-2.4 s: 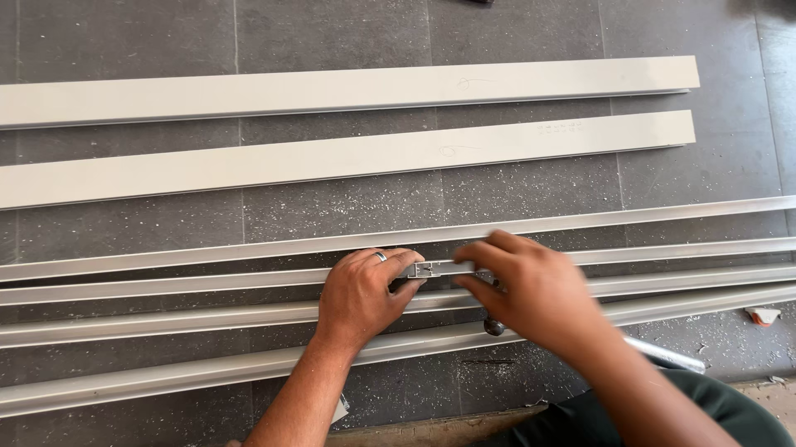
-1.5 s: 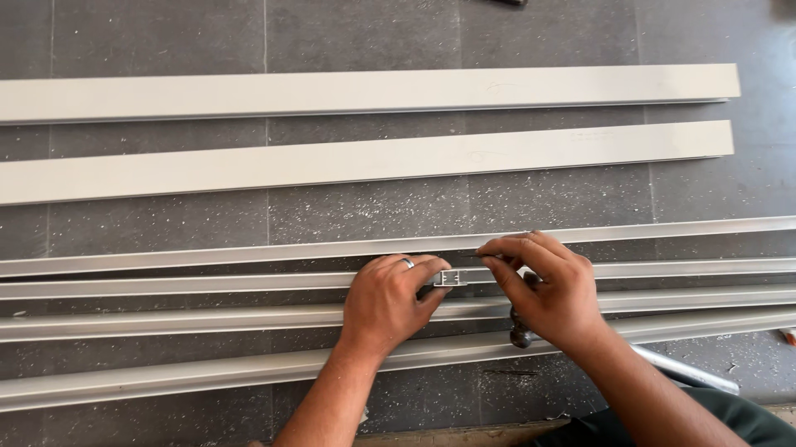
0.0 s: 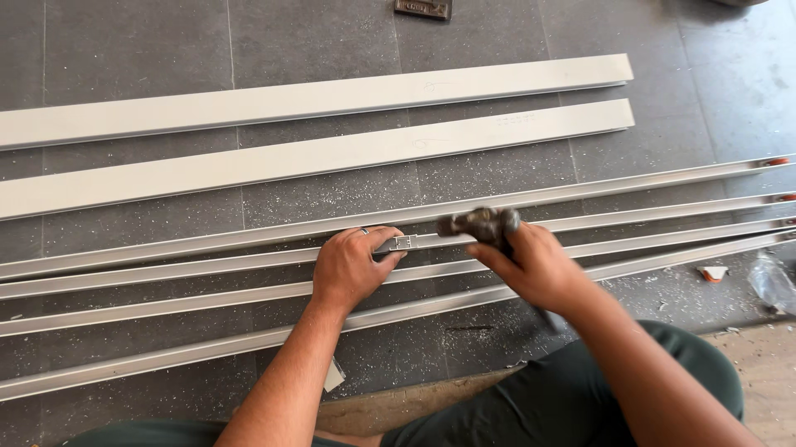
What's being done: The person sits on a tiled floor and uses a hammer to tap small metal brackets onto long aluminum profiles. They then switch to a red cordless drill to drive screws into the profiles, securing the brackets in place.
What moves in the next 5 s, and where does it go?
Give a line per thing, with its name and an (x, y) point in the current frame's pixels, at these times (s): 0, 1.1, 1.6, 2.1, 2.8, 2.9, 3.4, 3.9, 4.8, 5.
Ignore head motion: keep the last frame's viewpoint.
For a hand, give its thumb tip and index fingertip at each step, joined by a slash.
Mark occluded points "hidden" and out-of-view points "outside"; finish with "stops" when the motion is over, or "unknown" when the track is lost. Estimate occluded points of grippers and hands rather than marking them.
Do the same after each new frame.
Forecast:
ball-peen hammer with silver handle: (488, 226) (468, 244) (471, 263) (470, 264) (470, 264) (470, 264) (470, 264) (470, 264) (425, 195) (415, 176)
small aluminum bracket piece: (399, 243) (399, 242) (390, 227) (392, 219) (388, 215) (388, 215) (392, 216) (392, 215) (389, 216) (395, 212)
left hand: (401, 256)/(398, 237) (400, 254)/(396, 233) (399, 234)/(385, 221) (400, 228)/(383, 212) (394, 227)/(386, 205) (396, 229)/(387, 207) (395, 231)/(386, 210) (397, 230)/(387, 211) (397, 227)/(389, 205) (395, 227)/(389, 203)
right hand: (474, 252)/(493, 248) (477, 256)/(467, 223) (475, 289)/(463, 239) (426, 239)/(424, 213) (433, 211)/(430, 185) (439, 211)/(436, 186) (440, 207)/(439, 189) (439, 208)/(439, 191) (421, 215)/(438, 193) (413, 197)/(430, 171)

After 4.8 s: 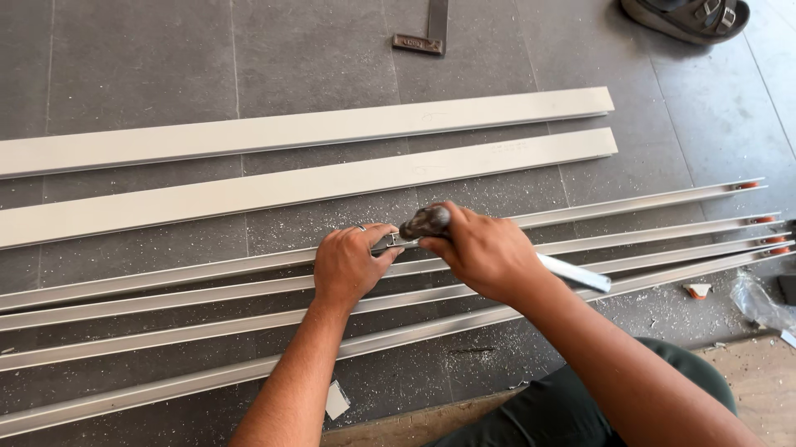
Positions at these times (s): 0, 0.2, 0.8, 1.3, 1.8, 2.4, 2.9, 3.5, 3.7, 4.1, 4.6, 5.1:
ball-peen hammer with silver handle: (430, 221) (422, 204) (448, 285) (450, 302) (450, 302) (450, 302) (450, 302) (447, 220) (438, 199) (445, 246) (447, 282) (443, 289)
left hand: (400, 251)/(391, 230) (398, 252)/(392, 228) (397, 252)/(390, 233) (398, 249)/(391, 230) (397, 251)/(389, 230) (398, 251)/(391, 230) (398, 249)/(390, 228) (399, 250)/(392, 229) (396, 252)/(390, 232) (398, 252)/(391, 233) (400, 249)/(390, 234) (394, 231)/(375, 225)
right hand: (427, 240)/(442, 218) (420, 223)/(434, 198) (462, 298)/(442, 259) (449, 286)/(437, 267) (404, 222)/(408, 217) (409, 229)/(415, 223) (445, 270)/(449, 249) (466, 247)/(467, 230) (456, 234)/(461, 209) (466, 268)/(469, 239) (466, 306)/(471, 279) (456, 259)/(460, 242)

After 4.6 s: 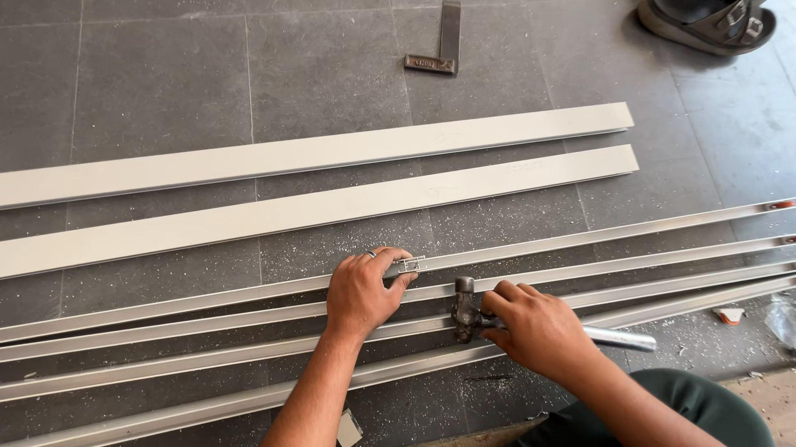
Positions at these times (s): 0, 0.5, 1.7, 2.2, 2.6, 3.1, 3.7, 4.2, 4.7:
small aluminum bracket piece: (409, 264) (401, 255) (370, 247) (407, 292) stops
left hand: (416, 277)/(406, 262) (410, 259)/(391, 252) (381, 256)/(366, 244) (408, 309)/(399, 287) (409, 310)/(400, 286) stops
right hand: (485, 337)/(490, 308) (475, 288)/(478, 271) (476, 278)/(472, 258) (478, 276)/(475, 258) (480, 278)/(478, 264) (479, 281)/(477, 267) (432, 292)/(429, 275) (435, 275)/(435, 264) (431, 289)/(426, 277)

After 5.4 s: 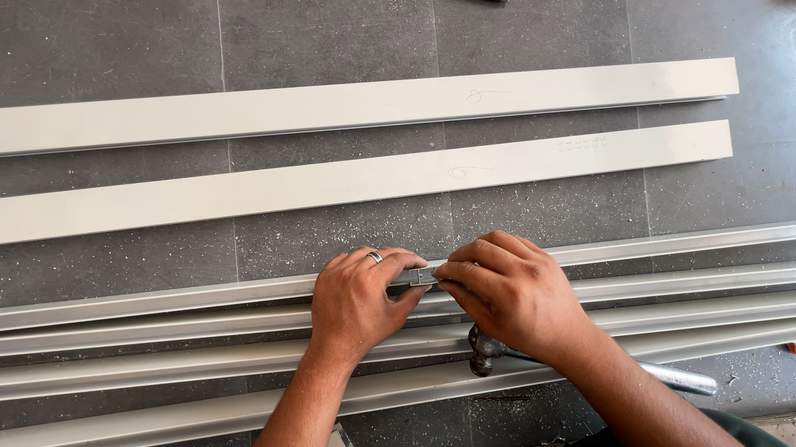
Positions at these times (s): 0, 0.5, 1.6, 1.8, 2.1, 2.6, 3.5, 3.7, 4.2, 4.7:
ball-peen hammer with silver handle: (484, 345) (484, 345) (484, 345) (484, 345) (484, 345) (484, 345) (475, 289) (468, 274) (488, 289) (473, 298)
small aluminum bracket piece: (420, 277) (425, 275) (421, 276) (419, 275) (419, 275) (420, 272) (417, 269) (418, 267) (410, 257) (377, 227)
left hand: (422, 293)/(416, 267) (425, 289)/(417, 268) (422, 291)/(415, 264) (422, 290)/(414, 265) (420, 289)/(412, 265) (421, 285)/(414, 264) (421, 284)/(414, 258) (420, 285)/(413, 258) (418, 267)/(404, 251) (389, 236)/(371, 226)
right hand: (448, 290)/(444, 271) (454, 281)/(450, 263) (448, 281)/(441, 268) (446, 281)/(440, 269) (443, 282)/(437, 267) (494, 300)/(501, 280) (505, 320)/(509, 264) (508, 300)/(508, 247) (511, 319)/(523, 299) (503, 330)/(520, 308)

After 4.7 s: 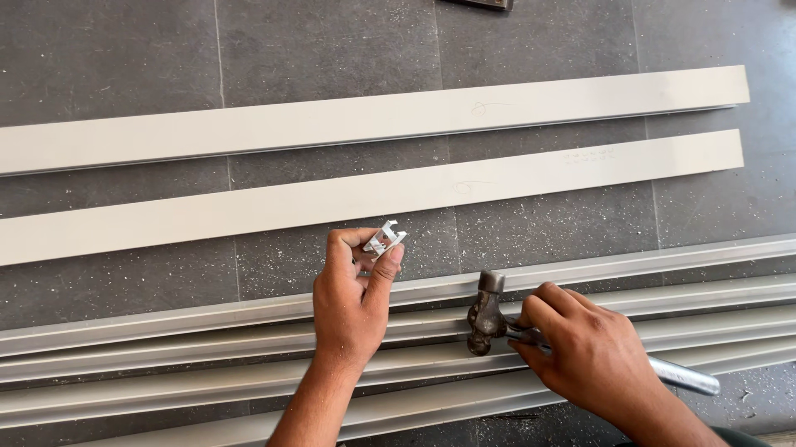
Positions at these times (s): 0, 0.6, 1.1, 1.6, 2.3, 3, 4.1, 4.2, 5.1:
small aluminum bracket piece: (384, 240) (436, 294) (436, 297) (431, 297) (438, 293) stops
small dark nail: hidden hidden hidden hidden (484, 258) (559, 304) (512, 224) (499, 229) (492, 228)
left hand: (397, 249)/(379, 238) (441, 313)/(431, 287) (432, 315)/(426, 286) (431, 310)/(428, 284) (435, 308)/(428, 286) (433, 301)/(426, 282) (434, 297)/(427, 278) (434, 299)/(427, 280) (434, 304)/(428, 283)
right hand: (513, 344)/(532, 322) (535, 314)/(554, 306) (466, 315)/(459, 286) (458, 303)/(459, 291) (497, 262)/(501, 253) (552, 340)/(544, 274) (512, 239)/(506, 216) (508, 238)/(502, 220) (501, 240)/(495, 226)

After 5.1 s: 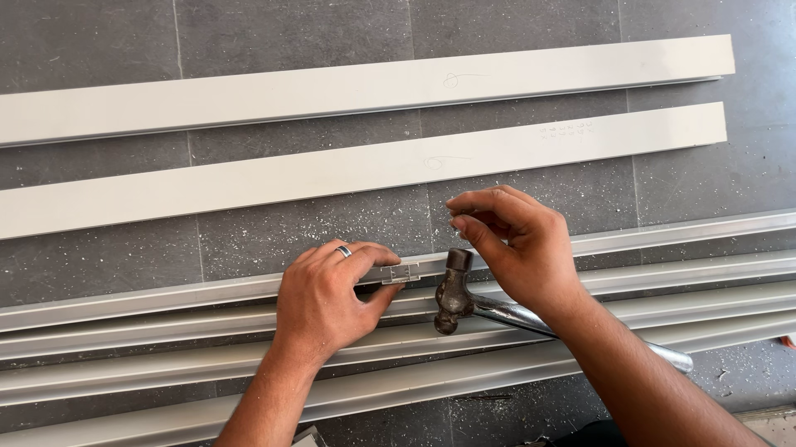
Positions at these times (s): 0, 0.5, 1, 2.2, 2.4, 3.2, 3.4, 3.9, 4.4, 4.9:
small dark nail: (450, 211) (400, 270) hidden hidden hidden hidden hidden hidden hidden hidden
right hand: (459, 223)/(453, 210) (419, 276)/(417, 261) (413, 283)/(401, 263) (418, 266)/(404, 248) (443, 236)/(429, 225) (429, 251)/(416, 242) (419, 261)/(409, 249) (410, 280)/(392, 266) stops

